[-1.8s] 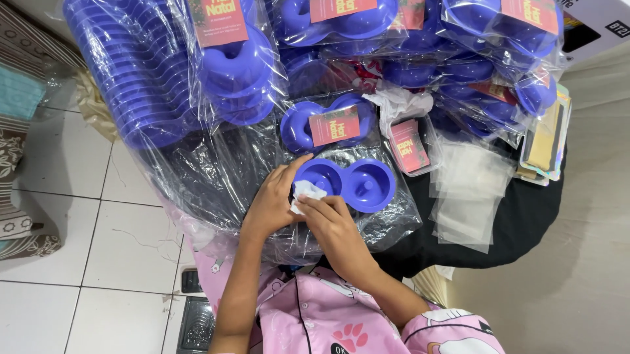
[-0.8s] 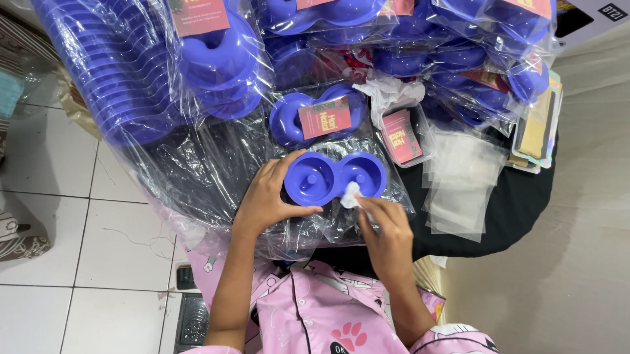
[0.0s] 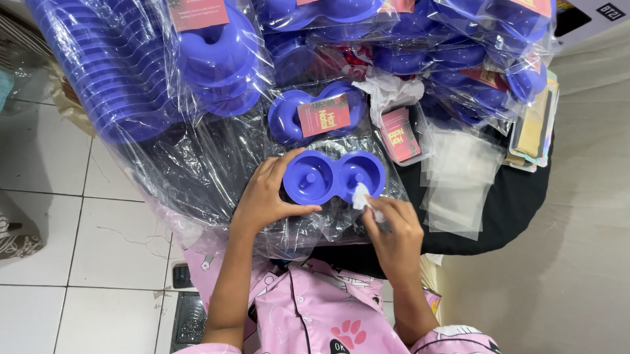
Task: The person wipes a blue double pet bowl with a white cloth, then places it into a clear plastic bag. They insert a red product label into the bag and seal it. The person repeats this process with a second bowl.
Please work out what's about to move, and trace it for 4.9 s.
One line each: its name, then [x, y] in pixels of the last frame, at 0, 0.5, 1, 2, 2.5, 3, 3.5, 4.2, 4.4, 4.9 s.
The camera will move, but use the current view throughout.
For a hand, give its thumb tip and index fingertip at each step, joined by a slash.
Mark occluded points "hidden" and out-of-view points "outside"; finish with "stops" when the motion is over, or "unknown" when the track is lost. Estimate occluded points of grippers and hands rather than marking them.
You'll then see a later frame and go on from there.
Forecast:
blue double bowl: [335, 178] [334, 178] [339, 175] [321, 179] [318, 186] [318, 182] [317, 185] [317, 179] [317, 180] [324, 189]
small white cloth: [362, 198] [293, 183] [418, 206] [344, 180] [324, 178] [366, 201] [328, 182] [283, 209] [315, 208] [332, 191]
left hand: [317, 214]/[301, 152] [318, 216]/[301, 153] [295, 202]/[295, 178] [278, 165]/[278, 199] [275, 163]/[274, 198] [270, 160]/[273, 197] [275, 165]/[275, 200] [269, 162]/[270, 201] [272, 165]/[275, 201] [286, 176]/[284, 203]
right hand: [368, 206]/[366, 201] [301, 193]/[294, 188] [428, 220]/[430, 216] [359, 175]/[355, 168] [325, 194]/[319, 186] [355, 201]/[360, 193] [322, 187]/[325, 175] [299, 225]/[281, 221] [323, 219]/[308, 213] [333, 189]/[333, 182]

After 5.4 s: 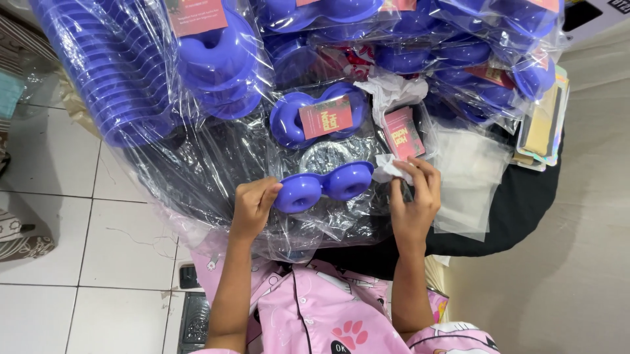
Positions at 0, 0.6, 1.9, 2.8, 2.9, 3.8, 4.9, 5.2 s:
blue double bowl: [323, 186] [333, 202] [349, 187] stops
small white cloth: [391, 169] [395, 173] [412, 170] stops
clear plastic bag: hidden hidden [464, 182] [464, 182] [462, 180] [474, 174] [428, 229] [316, 187]
left hand: [279, 181]/[279, 202] [294, 203]/[297, 201] [302, 206]/[303, 205] [292, 216]/[287, 212] [293, 215]/[288, 212] [291, 219]/[287, 214] [318, 248]/[349, 215] [247, 205]/[292, 156]
right hand: [401, 172]/[398, 164] [413, 171]/[407, 173] [475, 191]/[523, 191] [490, 176]/[496, 164] [489, 172]/[499, 162] [540, 149]/[549, 157] [492, 278]/[491, 282] [378, 219]/[373, 223]

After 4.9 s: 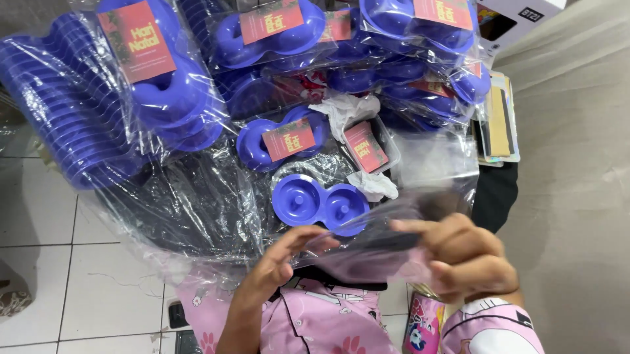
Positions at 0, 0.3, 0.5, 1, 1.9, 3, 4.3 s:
clear plastic bag: [384, 239] [277, 212] [282, 211] [279, 209] [320, 238] [303, 247] [300, 159]
left hand: [288, 270]/[320, 233] [218, 236]/[261, 184] [244, 227]/[219, 190] [247, 223]/[230, 212] [320, 260]/[293, 212] [304, 261]/[258, 202] [312, 206]/[286, 199]
right hand: [443, 277]/[443, 280] [337, 234]/[330, 239] [333, 224]/[320, 210] [341, 203]/[325, 185] [350, 203]/[318, 200] [334, 199]/[323, 217] [337, 181]/[323, 170]

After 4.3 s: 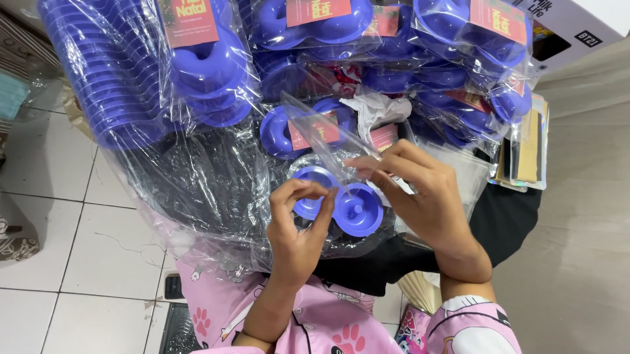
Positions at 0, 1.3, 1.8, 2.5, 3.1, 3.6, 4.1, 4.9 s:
blue double bowl: [337, 201] [337, 201] [337, 201] [336, 200] [343, 188] [387, 154] [405, 148] [395, 181]
clear plastic bag: [327, 148] [308, 210] [306, 222] [274, 221] [281, 226] [287, 235] [290, 236] [296, 237]
left hand: [331, 198]/[308, 186] [290, 201]/[280, 176] [302, 196]/[292, 176] [243, 181]/[234, 184] [269, 196]/[252, 178] [312, 229]/[308, 184] [313, 231]/[313, 203] [319, 228]/[318, 196]
right hand: [362, 176]/[350, 162] [351, 154]/[331, 136] [329, 191]/[336, 180] [347, 242]/[350, 196] [365, 193]/[362, 179] [424, 165]/[408, 122] [430, 153]/[414, 113] [427, 174]/[393, 138]

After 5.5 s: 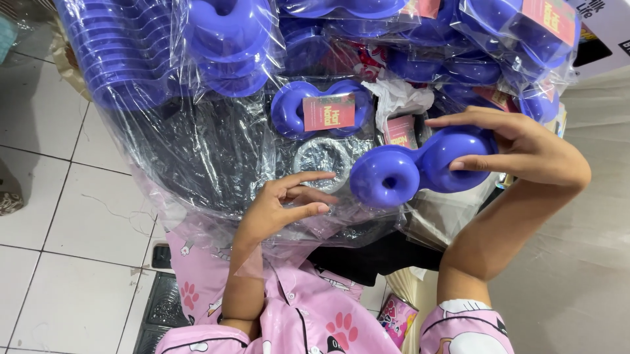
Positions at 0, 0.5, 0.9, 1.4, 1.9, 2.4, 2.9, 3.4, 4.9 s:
blue double bowl: [421, 167] [405, 174] [372, 165] [357, 191] [349, 182] [340, 179] [336, 191] [331, 209] [361, 167]
clear plastic bag: [300, 218] [306, 218] [325, 211] [342, 209] [332, 203] [332, 198] [332, 199] [333, 204] [396, 145]
left hand: [327, 210]/[333, 175] [330, 212]/[335, 175] [330, 208]/[338, 181] [339, 200]/[344, 169] [334, 227]/[334, 191] [333, 220]/[333, 183] [334, 214]/[335, 181] [338, 221]/[340, 180] [319, 203]/[317, 158]
right hand: [456, 171]/[428, 127] [436, 173]/[407, 134] [408, 143]/[389, 109] [375, 142]/[347, 132] [383, 136]/[366, 128] [393, 148]/[389, 134] [379, 157]/[381, 148] [371, 176]/[369, 159] [501, 106]/[482, 120]

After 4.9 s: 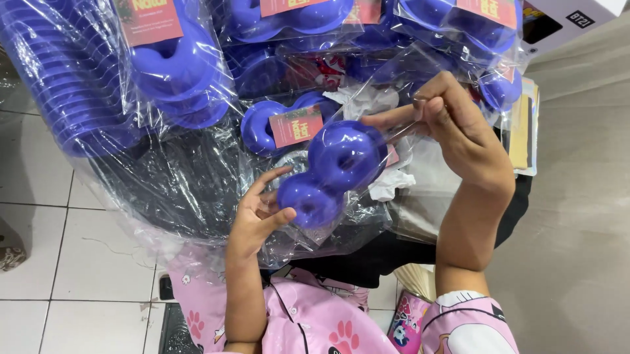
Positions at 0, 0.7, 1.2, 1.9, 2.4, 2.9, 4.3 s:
blue double bowl: [331, 176] [304, 192] [291, 189] [306, 202] [303, 224] [303, 233] [294, 217]
clear plastic bag: [354, 152] [312, 162] [299, 162] [315, 181] [318, 206] [331, 215] [314, 201]
red product label: [366, 156] [366, 156] [372, 145] [400, 138] [417, 147] [374, 199] [306, 213]
left hand: [293, 218]/[289, 173] [305, 234]/[300, 184] [300, 235]/[281, 174] [296, 247]/[291, 190] [289, 262]/[301, 199] [288, 268]/[306, 211] [289, 250]/[296, 201]
right hand: [436, 104]/[425, 118] [407, 112]/[407, 99] [371, 155]/[390, 136] [409, 129]/[406, 117] [407, 125]/[403, 127] [410, 178]/[386, 163] [335, 198]/[329, 186]

